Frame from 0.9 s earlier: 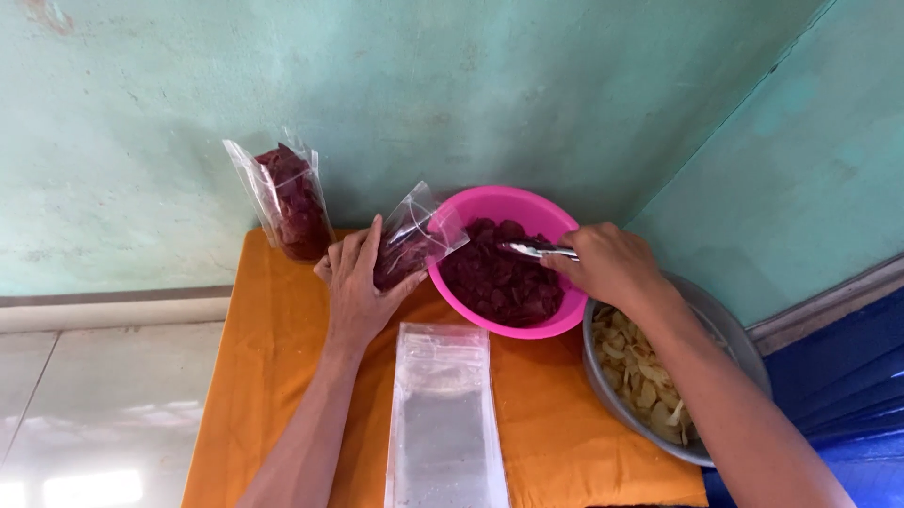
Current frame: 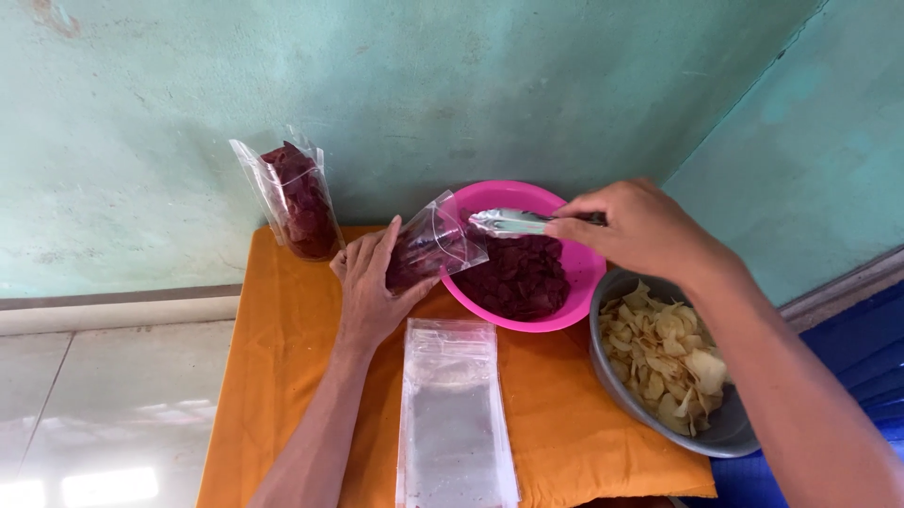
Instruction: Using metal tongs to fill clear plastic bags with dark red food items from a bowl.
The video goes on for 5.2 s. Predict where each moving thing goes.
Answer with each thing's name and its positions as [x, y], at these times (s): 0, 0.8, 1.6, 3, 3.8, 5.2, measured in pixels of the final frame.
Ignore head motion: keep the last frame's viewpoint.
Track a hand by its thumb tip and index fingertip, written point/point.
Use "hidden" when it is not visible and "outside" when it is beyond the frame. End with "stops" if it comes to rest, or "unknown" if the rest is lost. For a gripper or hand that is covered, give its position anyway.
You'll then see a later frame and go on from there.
metal tongs: [530, 223] [519, 202] [559, 279] [559, 279] [559, 279] [539, 240]
clear plastic bag partly filled with dark red chips: [427, 247] [412, 236] [391, 243] [411, 248] [408, 247] [406, 253]
left hand: [438, 276]/[401, 216] [425, 265]/[376, 209] [348, 246]/[370, 226] [367, 248]/[374, 256] [371, 245]/[378, 255] [413, 264]/[375, 207]
right hand: [555, 222]/[558, 220] [541, 202]/[558, 209] [409, 278]/[415, 260] [447, 264]/[447, 264] [443, 262]/[443, 264] [564, 256]/[552, 232]

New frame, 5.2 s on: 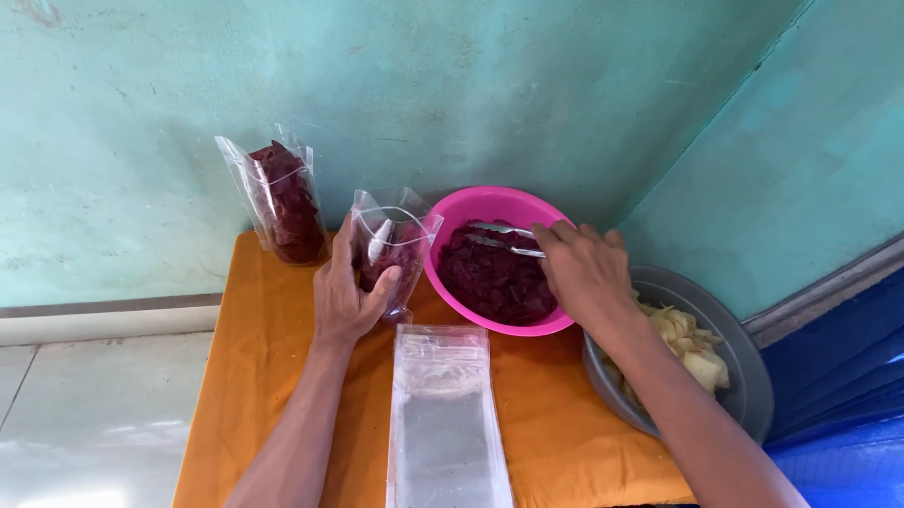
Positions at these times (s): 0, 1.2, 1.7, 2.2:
metal tongs: [525, 241] [507, 197] [489, 211] [573, 197]
clear plastic bag partly filled with dark red chips: [391, 254] [402, 247] [420, 252] [382, 244]
left hand: [399, 265]/[360, 208] [426, 270]/[376, 204] [439, 283]/[397, 213] [409, 261]/[350, 207]
right hand: [550, 258]/[538, 235] [541, 220]/[534, 184] [524, 227]/[509, 205] [597, 227]/[602, 211]

